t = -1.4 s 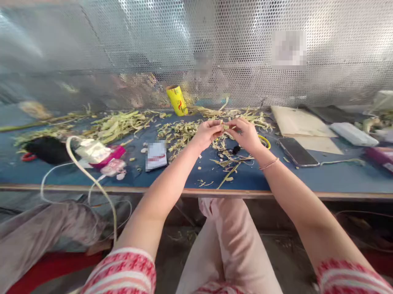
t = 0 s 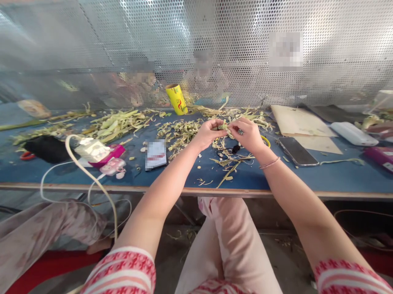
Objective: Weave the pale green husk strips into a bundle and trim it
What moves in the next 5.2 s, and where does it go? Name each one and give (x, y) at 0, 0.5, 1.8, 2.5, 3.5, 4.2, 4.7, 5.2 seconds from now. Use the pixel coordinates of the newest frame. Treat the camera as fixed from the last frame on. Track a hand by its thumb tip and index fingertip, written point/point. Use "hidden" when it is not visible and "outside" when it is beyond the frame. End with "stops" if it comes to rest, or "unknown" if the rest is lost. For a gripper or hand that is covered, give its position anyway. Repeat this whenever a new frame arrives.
left hand: (228, 133)/(224, 123) (228, 132)/(224, 126) (226, 131)/(228, 126) (228, 128)/(224, 125) (224, 129)/(227, 125) (221, 129)/(224, 125) (226, 132)/(224, 124) (225, 130)/(227, 130)
right hand: (231, 128)/(228, 130) (230, 128)/(227, 131) (230, 128)/(226, 131) (231, 127)/(228, 130) (228, 130)/(230, 130) (225, 128)/(230, 135) (231, 129)/(233, 133) (228, 126)/(236, 134)

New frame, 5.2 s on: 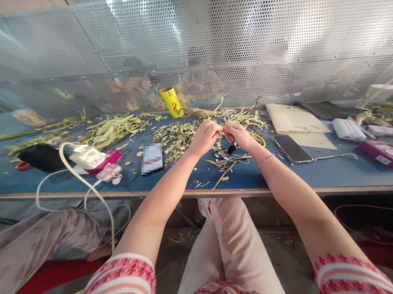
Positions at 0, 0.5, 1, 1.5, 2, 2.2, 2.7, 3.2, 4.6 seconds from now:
left hand: (218, 131)/(221, 131) (222, 130)/(218, 115) (223, 136)/(224, 127) (225, 132)/(224, 123) (222, 137)/(223, 129) (222, 137)/(222, 131) (222, 133)/(223, 127) (220, 132)/(221, 137) (220, 134)/(221, 135)
right hand: (221, 127)/(229, 135) (225, 130)/(229, 134) (225, 132)/(230, 137) (226, 130)/(229, 135) (225, 131)/(230, 136) (225, 132)/(229, 137) (226, 130)/(229, 136) (223, 134)/(224, 139) (224, 136)/(232, 133)

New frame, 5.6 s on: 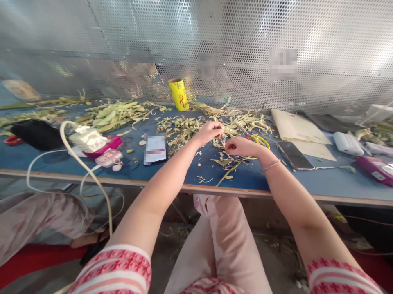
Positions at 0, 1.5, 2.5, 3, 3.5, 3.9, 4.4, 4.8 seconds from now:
woven pale green husk bundle: (220, 130) (220, 127) (220, 130) (216, 127) (218, 128) (224, 130) (228, 126) (226, 127)
black thread spool: hidden (231, 149) (227, 149) (226, 149) (222, 149) stops
left hand: (224, 132)/(223, 133) (220, 126)/(219, 125) (223, 127)/(222, 126) (219, 124)/(217, 124) (221, 126)/(218, 128) (228, 135)/(227, 138) (229, 130)/(230, 129) (226, 126)/(226, 125)
right hand: (230, 153)/(228, 154) (229, 133)/(231, 130) (223, 138)/(220, 134) (232, 131)/(234, 132) (233, 130)/(230, 129) (235, 127)/(232, 128) (232, 128)/(230, 129) (230, 131)/(231, 131)

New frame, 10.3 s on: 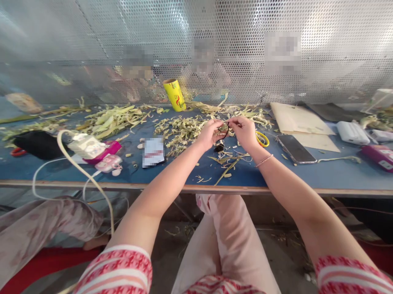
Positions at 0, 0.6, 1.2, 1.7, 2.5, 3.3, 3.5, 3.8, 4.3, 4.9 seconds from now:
left hand: (224, 121)/(222, 123) (224, 122)/(220, 124) (223, 120)/(219, 123) (215, 117)/(213, 122) (215, 117)/(214, 120) (216, 117)/(212, 121) (218, 119)/(215, 122) (215, 118)/(213, 121) (211, 116)/(209, 121) (207, 113)/(207, 119)
right hand: (230, 123)/(226, 123) (224, 125)/(223, 126) (223, 124)/(223, 125) (223, 125)/(222, 121) (224, 126)/(223, 122) (225, 118)/(225, 126) (217, 127)/(227, 131) (221, 125)/(225, 130) (225, 125)/(228, 133) (227, 125)/(227, 132)

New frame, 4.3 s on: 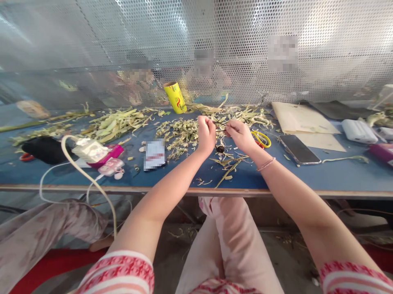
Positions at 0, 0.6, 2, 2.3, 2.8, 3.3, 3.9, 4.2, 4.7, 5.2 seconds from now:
woven pale green husk bundle: (218, 127) (216, 127) (221, 131) (224, 132) (225, 130) (226, 129) (228, 128) (228, 127) (226, 126) (225, 129)
black thread spool: (220, 149) (219, 149) (219, 149) (219, 150) (220, 149) (226, 153) (228, 153) (229, 154) (225, 153) (225, 154)
left hand: (211, 118)/(209, 123) (207, 115)/(207, 121) (220, 136)/(218, 129) (227, 138)/(223, 137) (223, 136)/(224, 135) (225, 133)/(223, 137) (227, 129)/(221, 135) (228, 130)/(222, 136) (227, 128)/(222, 132) (229, 129)/(223, 130)
right hand: (225, 127)/(228, 135) (227, 127)/(228, 134) (226, 127)/(230, 132) (227, 127)/(227, 129) (232, 122)/(232, 125) (233, 120)/(237, 124) (234, 116)/(241, 123) (237, 116)/(243, 123) (229, 119)/(235, 124) (223, 126)/(228, 128)

